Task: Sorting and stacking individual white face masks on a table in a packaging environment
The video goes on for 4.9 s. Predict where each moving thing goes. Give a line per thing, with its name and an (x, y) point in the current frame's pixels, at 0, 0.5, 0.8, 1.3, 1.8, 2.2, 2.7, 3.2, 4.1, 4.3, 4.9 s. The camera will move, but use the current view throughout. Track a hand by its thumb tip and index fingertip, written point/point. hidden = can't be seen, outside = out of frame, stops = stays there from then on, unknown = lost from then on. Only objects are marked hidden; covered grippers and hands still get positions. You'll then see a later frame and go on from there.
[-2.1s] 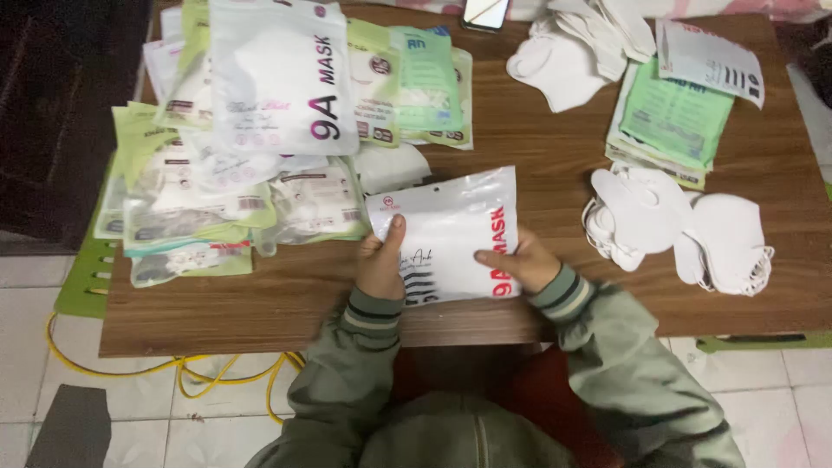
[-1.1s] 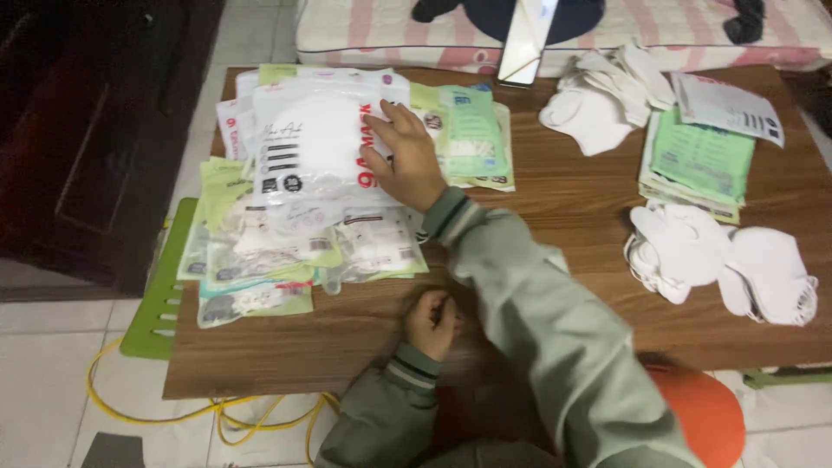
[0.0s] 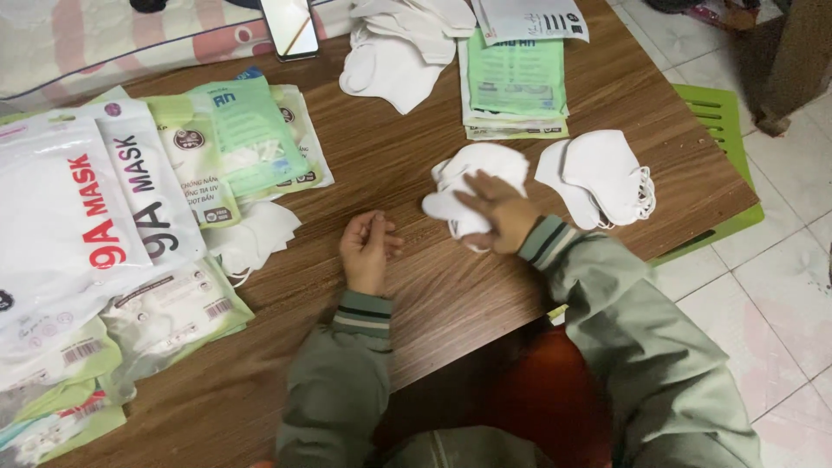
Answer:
loose pile of white face masks: (476, 191) (468, 217) (470, 209) (445, 213) stops
neat stack of white face masks: hidden hidden hidden (433, 270) (391, 240) (392, 240) (383, 244) (395, 245) (403, 249) stops
white folded face mask: hidden hidden hidden hidden hidden hidden (464, 219) (463, 206) (411, 243) (410, 241) (404, 245)
left hand: (379, 216)/(382, 215) (379, 215)/(383, 213) (377, 216)/(384, 212) (402, 238)/(408, 227) (377, 215)/(376, 207) (399, 222)/(391, 201) (357, 218)/(358, 218) (364, 223)/(369, 223) (380, 220)/(385, 217) (379, 224)/(383, 220) (381, 213)/(390, 222)
right hand: (458, 243)/(453, 193) (477, 213)/(483, 173) (493, 184)/(495, 164) (420, 236)/(420, 221) (415, 230)/(408, 188) (397, 209)/(391, 185) (430, 204)/(434, 160) (470, 170)/(469, 161) (425, 203)/(427, 199) (425, 203)/(428, 199) (418, 209)/(419, 203)

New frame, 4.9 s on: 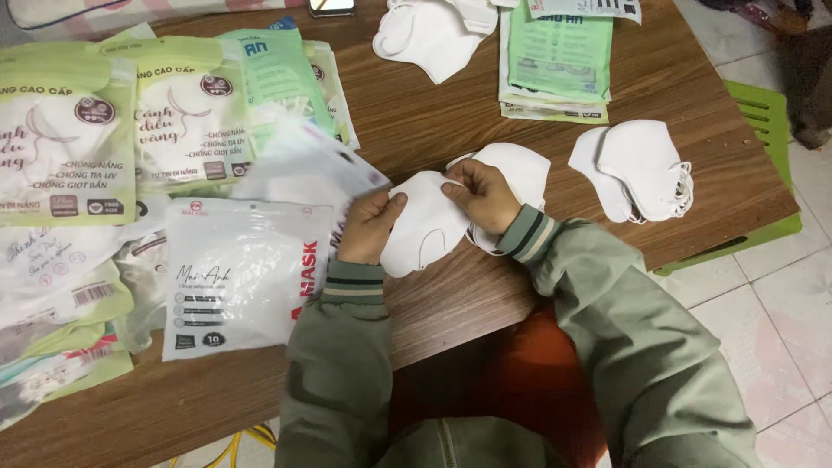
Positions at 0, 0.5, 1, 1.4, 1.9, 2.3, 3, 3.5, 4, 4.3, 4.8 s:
white folded face mask: hidden (500, 199) (501, 196) (479, 222) (441, 224) (434, 226) hidden hidden hidden hidden hidden
white folded face mask: hidden hidden hidden hidden hidden hidden hidden (511, 193) (512, 193) (533, 173) (449, 227)
left hand: (405, 185)/(413, 196) (394, 187)/(400, 202) (399, 189)/(403, 202) (395, 195)/(399, 204) (402, 196)/(405, 215) (408, 195)/(407, 218) (387, 183)/(396, 175) (413, 201)/(414, 184) (411, 194)/(408, 190) (404, 191)/(406, 192) (418, 195)/(420, 191)
right hand: (442, 185)/(443, 179) (476, 187)/(498, 137) (504, 156)/(511, 138) (484, 176)/(483, 159) (445, 186)/(445, 180) (438, 188)/(439, 182) (483, 206)/(500, 133) (495, 192)/(518, 139) (515, 161)/(518, 147) (544, 140)/(543, 133) (454, 187)/(451, 181)

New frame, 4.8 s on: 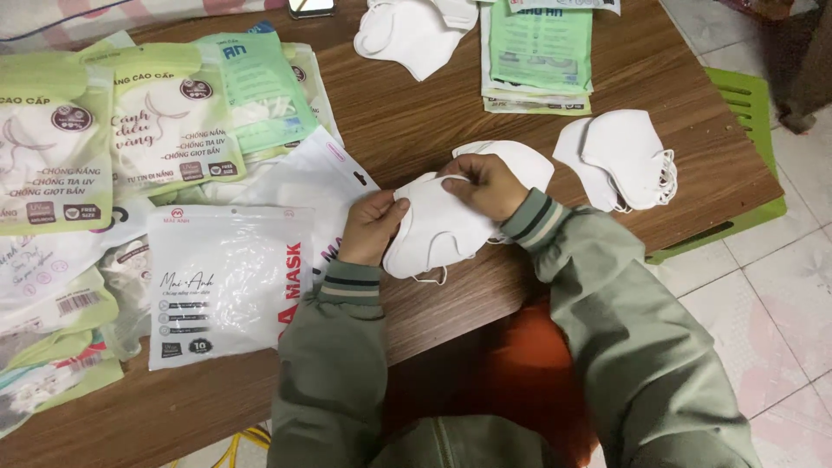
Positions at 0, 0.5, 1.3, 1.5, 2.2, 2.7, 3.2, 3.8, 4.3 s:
white folded face mask: hidden hidden hidden (503, 189) (501, 166) (441, 223) hidden hidden hidden
right hand: (443, 186)/(439, 181) (436, 185)/(434, 180) (496, 153)/(502, 134) (497, 169)/(516, 137) (524, 126)/(528, 114) (451, 184)/(449, 180) (482, 154)/(485, 139) (494, 174)/(520, 134) (507, 165)/(516, 150)

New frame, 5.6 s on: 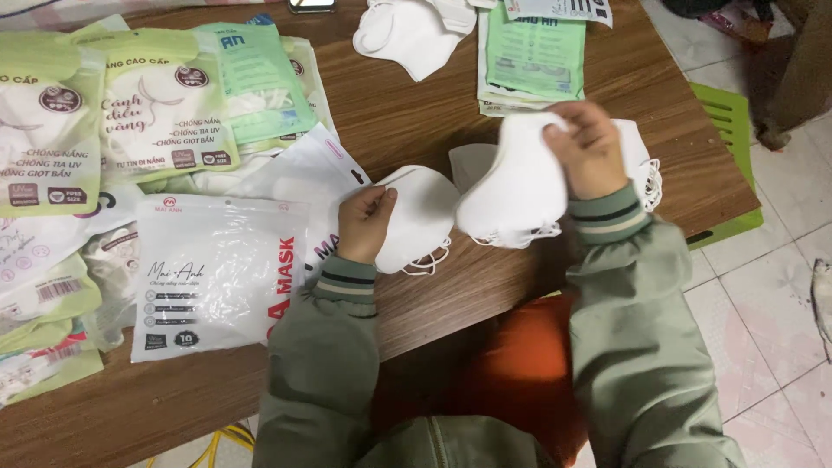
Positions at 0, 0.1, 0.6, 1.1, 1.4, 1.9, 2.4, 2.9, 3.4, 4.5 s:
neat stack of white face masks: (416, 218) (413, 219) (426, 227) (422, 229) (421, 233) (426, 229) (434, 238) (428, 215) (425, 215) (423, 220)
white folded face mask: (516, 179) (483, 203) (434, 225) hidden hidden hidden hidden hidden hidden hidden
white folded face mask: hidden hidden hidden hidden hidden hidden hidden hidden (498, 192) (430, 219)
left hand: (390, 190)/(392, 196) (396, 190)/(397, 194) (403, 195)/(411, 198) (403, 194)/(411, 199) (396, 191)/(404, 195) (400, 194)/(407, 197) (417, 202)/(423, 206) (392, 191)/(395, 185) (394, 195)/(397, 179) (403, 191)/(406, 198)
right hand: (544, 123)/(550, 107) (496, 151)/(501, 131) (436, 185)/(435, 173) (428, 195)/(427, 172) (431, 202)/(422, 178) (439, 196)/(437, 189) (433, 210)/(437, 192) (485, 147)/(493, 138) (490, 187)/(516, 135) (449, 183)/(449, 171)

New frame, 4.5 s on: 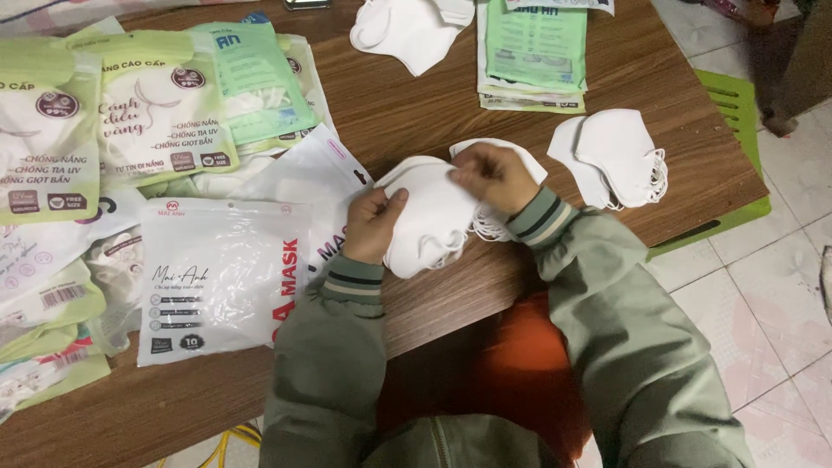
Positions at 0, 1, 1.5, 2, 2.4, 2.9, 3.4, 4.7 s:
loose pile of white face masks: (503, 182) (562, 163) (569, 178) (562, 188) stops
neat stack of white face masks: (424, 216) (401, 195) (434, 228) (435, 232) (434, 229) (444, 228) (447, 228) (440, 228)
white folded face mask: hidden hidden hidden (526, 182) (531, 182) (460, 224) (452, 227) hidden
left hand: (403, 186)/(406, 194) (369, 175)/(374, 171) (411, 199)/(412, 207) (410, 202)/(408, 218) (407, 199)/(409, 216) (416, 198)/(418, 212) (426, 196)/(436, 206) (410, 199)/(412, 211)
right hand: (449, 178)/(450, 165) (562, 147)/(591, 105) (511, 170)/(513, 125) (507, 177)/(526, 128) (532, 158)/(539, 147) (468, 187)/(474, 179) (463, 189)/(470, 185) (510, 176)/(532, 134)

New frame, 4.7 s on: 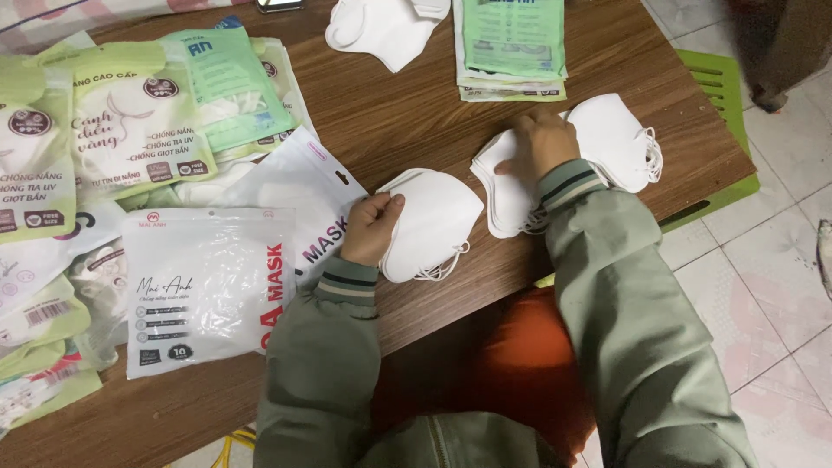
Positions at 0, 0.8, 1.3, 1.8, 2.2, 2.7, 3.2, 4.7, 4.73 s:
white folded face mask: (514, 182) (505, 151) (445, 222) hidden hidden hidden hidden hidden hidden
white folded face mask: hidden hidden hidden hidden (510, 181) (511, 175) (509, 142) (441, 220) (441, 220)
left hand: (397, 196)/(400, 208) (412, 205)/(416, 186) (410, 191)/(418, 197) (408, 199)/(410, 209) (412, 199)/(410, 217) (407, 197)/(405, 216) (410, 195)/(383, 220) (405, 199)/(409, 212) (405, 199)/(409, 212)
right hand: (496, 168)/(516, 125) (533, 109)/(532, 98) (441, 172)/(440, 171) (484, 147)/(478, 126) (489, 172)/(510, 126) (500, 152)/(521, 128) (539, 114)/(551, 100) (493, 165)/(514, 115) (494, 166)/(513, 117)

